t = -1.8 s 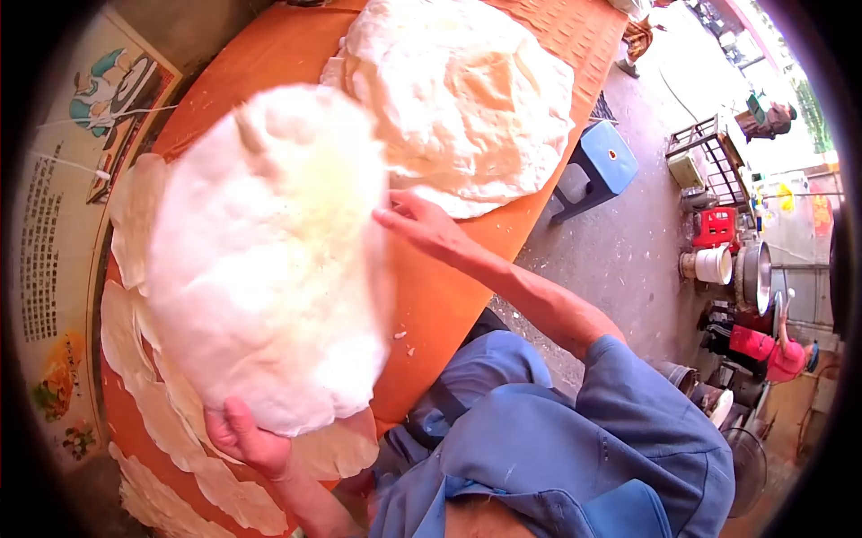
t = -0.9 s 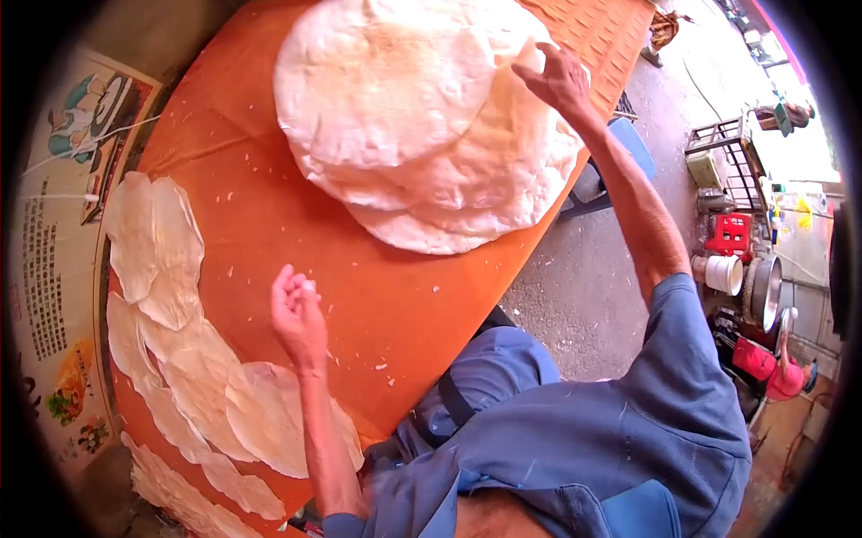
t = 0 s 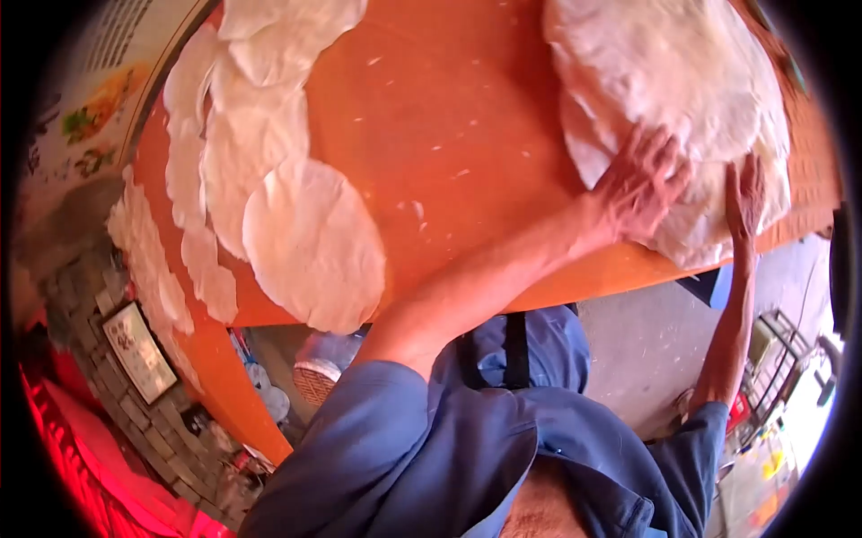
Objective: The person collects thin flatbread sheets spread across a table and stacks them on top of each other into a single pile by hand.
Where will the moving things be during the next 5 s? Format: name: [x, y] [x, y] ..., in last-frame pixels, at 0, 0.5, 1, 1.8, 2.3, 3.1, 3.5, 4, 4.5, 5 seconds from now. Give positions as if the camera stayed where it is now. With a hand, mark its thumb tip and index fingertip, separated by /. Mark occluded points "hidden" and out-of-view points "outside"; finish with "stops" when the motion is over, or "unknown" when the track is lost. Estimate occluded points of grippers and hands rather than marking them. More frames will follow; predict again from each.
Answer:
thin round flatbread sheet: [314, 245] [317, 245] [364, 170] [771, 113] [771, 113] hidden hidden hidden hidden hidden
thin round flatbread sheet: [253, 155] [253, 155] [266, 177] [196, 198] [349, 151] [718, 47] outside outside hidden hidden
thin round flatbread sheet: [296, 34] [296, 34] [296, 34] [296, 34] [296, 34] [296, 34] [307, 17] [306, 70] [419, 49] [635, 26]
thin round flatbread sheet: hidden hidden hidden hidden hidden hidden hidden [225, 145] [332, 137] [393, 169]
left hand: [666, 206]/[685, 166] [271, 248]/[258, 240] [231, 230]/[220, 227] [156, 240]/[158, 216] [259, 186]/[308, 135] [310, 71]/[298, 48] [300, 60]/[297, 50] [291, 176]/[291, 179] [340, 228]/[342, 214] [414, 276]/[426, 262]
right hand: [735, 167]/[753, 153] [370, 233]/[383, 204] [415, 140]/[418, 136] [645, 105]/[662, 79] [329, 325]/[365, 207] unknown

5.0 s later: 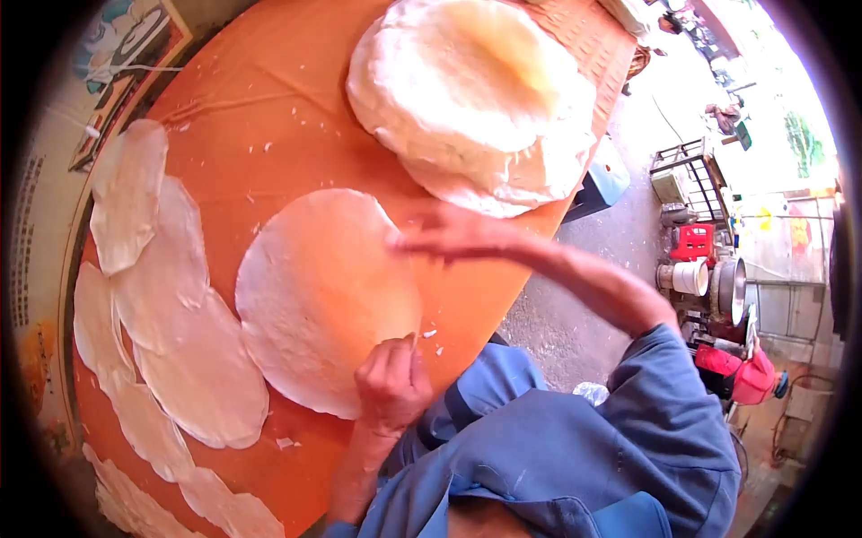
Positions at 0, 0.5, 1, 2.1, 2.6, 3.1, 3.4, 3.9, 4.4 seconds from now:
thin round flatbread sheet: [330, 299] [360, 7] [383, 87] [383, 87] [383, 87] [383, 87] hidden hidden hidden
thin round flatbread sheet: [202, 377] [202, 377] [202, 377] [292, 373] [333, 341] [604, 66] [443, 143] [440, 217] [440, 217]
thin round flatbread sheet: [164, 266] [164, 266] [164, 266] [218, 258] [238, 263] [194, 307] [183, 315] [211, 371] [325, 12]
left hand: [412, 352]/[411, 335] [321, 324]/[300, 304] [243, 343]/[222, 330] [247, 335]/[224, 320] [181, 332]/[172, 318] [162, 385]/[147, 363] [141, 385]/[124, 356] [161, 429]/[140, 398] outside
right hand: [391, 250]/[405, 240] outside [361, 215]/[351, 183] [316, 325]/[311, 319] [371, 280]/[358, 271] outside [442, 238]/[438, 221] [505, 62]/[511, 49] [544, 57]/[547, 72]

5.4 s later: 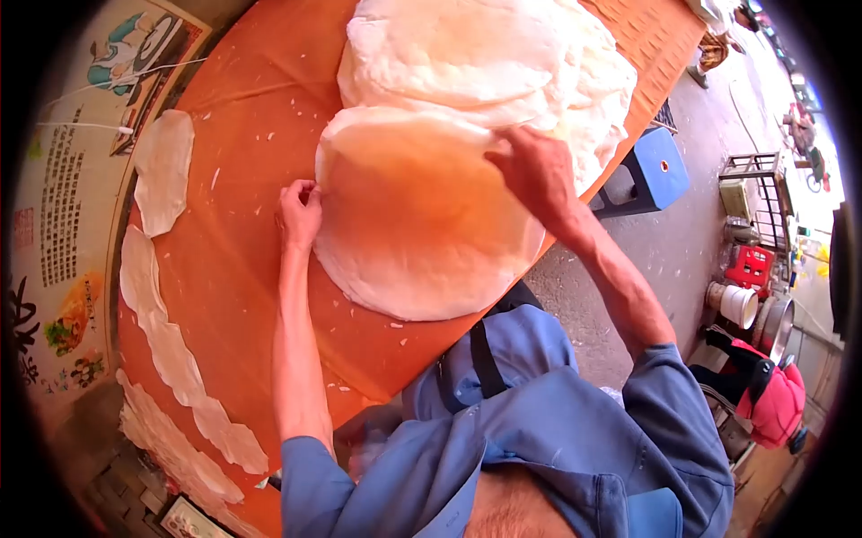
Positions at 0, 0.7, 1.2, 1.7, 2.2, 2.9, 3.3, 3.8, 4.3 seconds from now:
thin round flatbread sheet: [424, 215] [416, 215] [423, 211] [412, 223] [416, 231] [276, 199] outside [476, 85] [465, 93]
thin round flatbread sheet: hidden hidden hidden hidden [413, 187] [588, 74] [605, 79] [624, 84] [650, 16]
left hand: [320, 188]/[313, 185] [314, 199]/[318, 195] [399, 211]/[397, 192] [390, 199]/[394, 182] [409, 222]/[389, 193] [164, 272]/[161, 221] [485, 25]/outside [457, 196]/[449, 147] [366, 112]/[353, 103]
right hand: [495, 153]/[499, 140] [471, 196]/[479, 179] [477, 179]/[493, 141] [450, 237]/[448, 233] [451, 209]/[453, 205] [651, 25]/[653, 28] [572, 61]/[594, 52] [593, 142]/[606, 106] outside

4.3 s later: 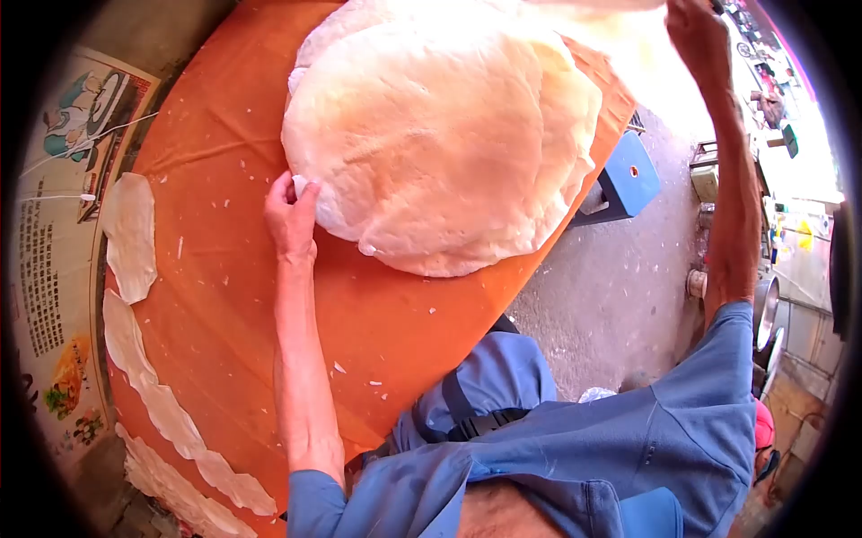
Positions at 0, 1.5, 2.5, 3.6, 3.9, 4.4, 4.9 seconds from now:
thin round flatbread sheet: [418, 141] [384, 158] [384, 158] [384, 158] [384, 158] [384, 158] hidden
thin round flatbread sheet: [131, 237] [131, 237] [131, 237] [131, 237] [131, 237] [168, 308] [208, 283]
thin round flatbread sheet: [620, 34] [517, 37] hidden [494, 76] stops
left hand: [315, 180]/[302, 168] [366, 229]/[345, 191] unknown
right hand: [676, 5]/[674, 1] [510, 76]/[501, 74] unknown

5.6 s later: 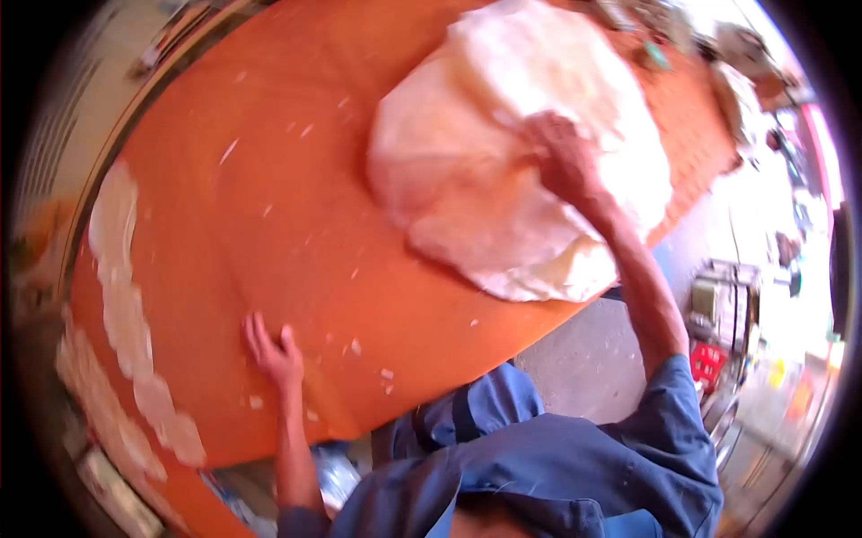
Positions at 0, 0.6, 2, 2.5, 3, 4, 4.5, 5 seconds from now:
thin round flatbread sheet: [539, 81] [519, 122] [519, 122] hidden hidden hidden hidden hidden
thin round flatbread sheet: [168, 420] [168, 420] [358, 249] [520, 134] [520, 134] hidden hidden hidden
thin round flatbread sheet: [128, 330] [128, 330] [134, 350] [278, 345] [361, 259] [528, 114] stops
thin round flatbread sheet: [113, 222] [113, 222] [113, 222] [113, 222] [113, 222] [179, 278] [201, 304] [235, 327]
left hand: [284, 329]/[257, 315] [208, 374]/[195, 369] [157, 357]/[153, 353] [330, 417]/[320, 411] [243, 344]/[239, 333] [193, 343]/[191, 344] [244, 357]/[237, 340] [221, 374]/[211, 351]
right hand: [542, 154]/[534, 125] [333, 361]/[318, 325] [355, 38]/[359, 11] [316, 346]/[311, 332] [554, 142]/[535, 80] [232, 308]/[239, 308] [230, 343]/[230, 325] [262, 368]/[255, 350]

